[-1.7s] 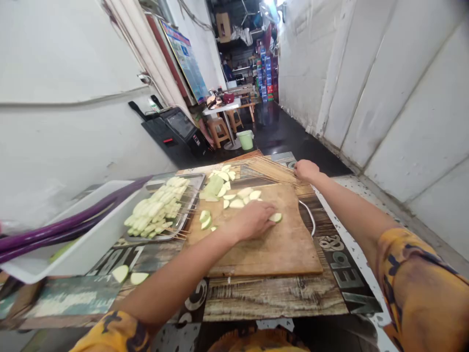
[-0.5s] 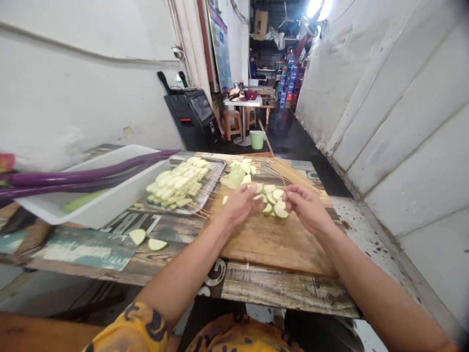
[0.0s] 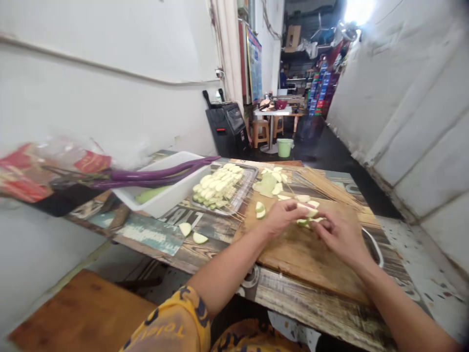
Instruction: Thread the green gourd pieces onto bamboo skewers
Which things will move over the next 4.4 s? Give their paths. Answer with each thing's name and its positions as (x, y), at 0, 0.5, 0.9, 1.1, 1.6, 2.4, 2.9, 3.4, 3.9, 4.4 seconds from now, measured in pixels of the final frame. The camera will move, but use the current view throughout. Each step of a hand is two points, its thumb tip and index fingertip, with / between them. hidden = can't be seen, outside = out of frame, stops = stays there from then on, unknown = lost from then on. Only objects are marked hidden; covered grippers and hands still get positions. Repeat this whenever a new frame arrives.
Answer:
bamboo skewer: (322, 219) (321, 222) (312, 224) (302, 204) (305, 228) (301, 224) (308, 234) (312, 241) (304, 232) (310, 243)
half-moon green gourd slice: (303, 206) (300, 200) (285, 191) (276, 185) (275, 185) (279, 187) (280, 188) (278, 191) (280, 191) (284, 196)
left hand: (311, 209)/(313, 208) (294, 193)/(299, 196) (283, 190)/(282, 187) (274, 185)/(276, 185) (271, 185)/(272, 185) (274, 186)/(275, 187) (277, 187)/(276, 188) (276, 185)/(281, 186) (278, 188)/(278, 189) (283, 192)/(282, 193)
right hand: (315, 223)/(312, 220) (321, 217)/(318, 211) (311, 229)/(307, 233) (303, 234)/(300, 232) (309, 232)/(301, 231) (306, 233)/(297, 224) (305, 230)/(296, 226) (303, 231)/(293, 229) (302, 232)/(296, 229) (302, 228)/(297, 231)

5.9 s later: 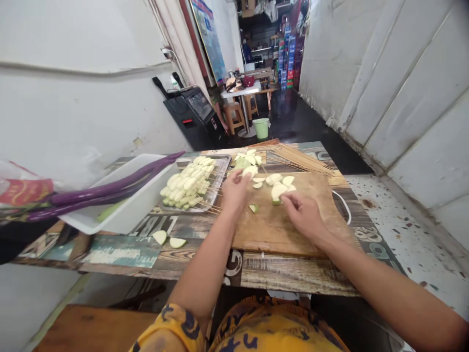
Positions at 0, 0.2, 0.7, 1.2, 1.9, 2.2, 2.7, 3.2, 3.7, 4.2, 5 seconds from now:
bamboo skewer: (287, 202) (277, 211) (278, 209) (279, 210) (279, 210) (279, 211) (284, 214) (283, 214) (282, 212) (296, 192) (297, 187)
half-moon green gourd slice: (278, 192) (268, 203) (272, 202) (272, 202) (272, 203) (271, 203) (270, 201) (271, 202) (273, 198) (291, 178) (295, 174)
half-moon green gourd slice: (250, 171) (240, 172) (242, 173) (244, 174) (248, 175) (252, 178) (252, 178) (253, 181) (265, 185) (286, 165) (287, 163)
left hand: (251, 176)/(248, 172) (237, 171)/(237, 169) (238, 172)/(241, 171) (240, 172)/(242, 172) (244, 172)/(245, 171) (250, 174)/(251, 174) (248, 172)/(251, 173) (251, 175)/(254, 175) (266, 179)/(269, 181) (276, 179)/(279, 177) (297, 167)/(296, 174)
right hand: (284, 199)/(280, 203) (276, 209)/(271, 211) (277, 209)/(273, 211) (278, 209)/(273, 211) (277, 210)/(272, 212) (278, 209)/(272, 213) (274, 206)/(271, 213) (276, 208)/(272, 214) (278, 206)/(275, 209) (292, 190)/(287, 192) (294, 186)/(290, 192)

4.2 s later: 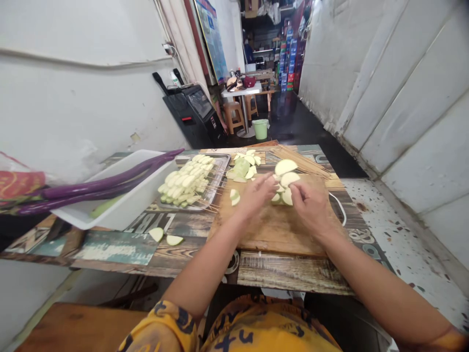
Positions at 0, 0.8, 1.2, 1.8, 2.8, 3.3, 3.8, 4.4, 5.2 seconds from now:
bamboo skewer: (295, 193) (296, 188) (289, 189) (284, 194) (307, 182) (304, 185) (302, 189) (279, 202) (278, 203)
half-moon green gourd slice: (289, 179) (294, 175) (287, 172) (280, 182) (307, 171) (302, 175) (297, 179) (273, 195) (271, 197)
half-moon green gourd slice: (286, 166) (287, 164) (280, 160) (275, 162) (308, 160) (301, 163) (293, 167) (265, 187) (263, 189)
half-moon green gourd slice: hidden hidden hidden hidden hidden hidden (267, 175) (232, 161) (237, 162)
left hand: (275, 179)/(278, 177) (296, 168)/(294, 175) (284, 162)/(287, 168) (268, 150)/(277, 150) (278, 184)/(277, 183) unknown
right hand: (290, 190)/(286, 192) (293, 187)/(288, 192) (288, 192)/(284, 200) (286, 194)/(281, 202) (309, 182)/(301, 187) unknown

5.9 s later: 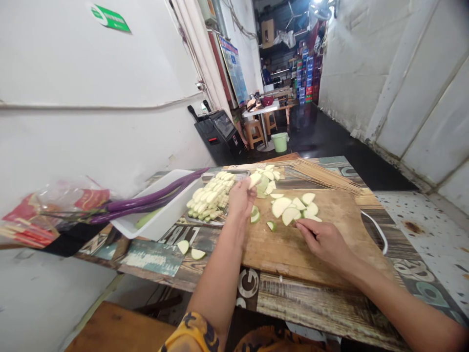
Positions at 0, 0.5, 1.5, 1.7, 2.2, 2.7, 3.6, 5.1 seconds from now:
half-moon green gourd slice: (254, 180) (257, 180) (263, 184) (264, 186) (265, 187) (268, 188) hidden (273, 201)
left hand: (252, 178)/(252, 179) (255, 178)/(254, 179) (259, 179)/(264, 179) (260, 181)/(264, 180) (262, 182)/(264, 182) (265, 184)/(267, 183) (275, 187)/(274, 180) (253, 183)/(254, 183)

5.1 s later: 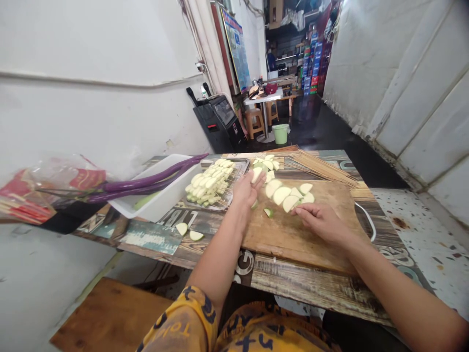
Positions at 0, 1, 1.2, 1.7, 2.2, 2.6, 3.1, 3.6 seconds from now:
bamboo skewer: (295, 209) (295, 210) (296, 210) (297, 210) (297, 210) (297, 210) (298, 209) (302, 201)
half-moon green gourd slice: (290, 202) (289, 204) (290, 204) (291, 203) (291, 203) (291, 203) (292, 201) (297, 196)
half-moon green gourd slice: (281, 195) (280, 196) (281, 196) (282, 195) (282, 194) (283, 195) (284, 192) (289, 187)
half-moon green gourd slice: (273, 188) (272, 189) (273, 189) (273, 188) (274, 187) (275, 187) (275, 185) (280, 177)
half-moon green gourd slice: (256, 174) (256, 174) (257, 174) (261, 176) (266, 177) (268, 178) (269, 176) (271, 169)
left hand: (253, 171)/(254, 171) (252, 170)/(254, 170) (253, 170)/(254, 171) (257, 171)/(257, 172) (263, 174)/(262, 175) (265, 176)/(264, 175) (265, 172)/(267, 172) (264, 167)/(266, 160)
right hand: (296, 211)/(292, 219) (296, 211)/(291, 218) (296, 211)/(291, 219) (297, 211)/(293, 219) (297, 210)/(293, 218) (297, 210)/(294, 219) (298, 210)/(294, 217) (302, 204)/(298, 209)

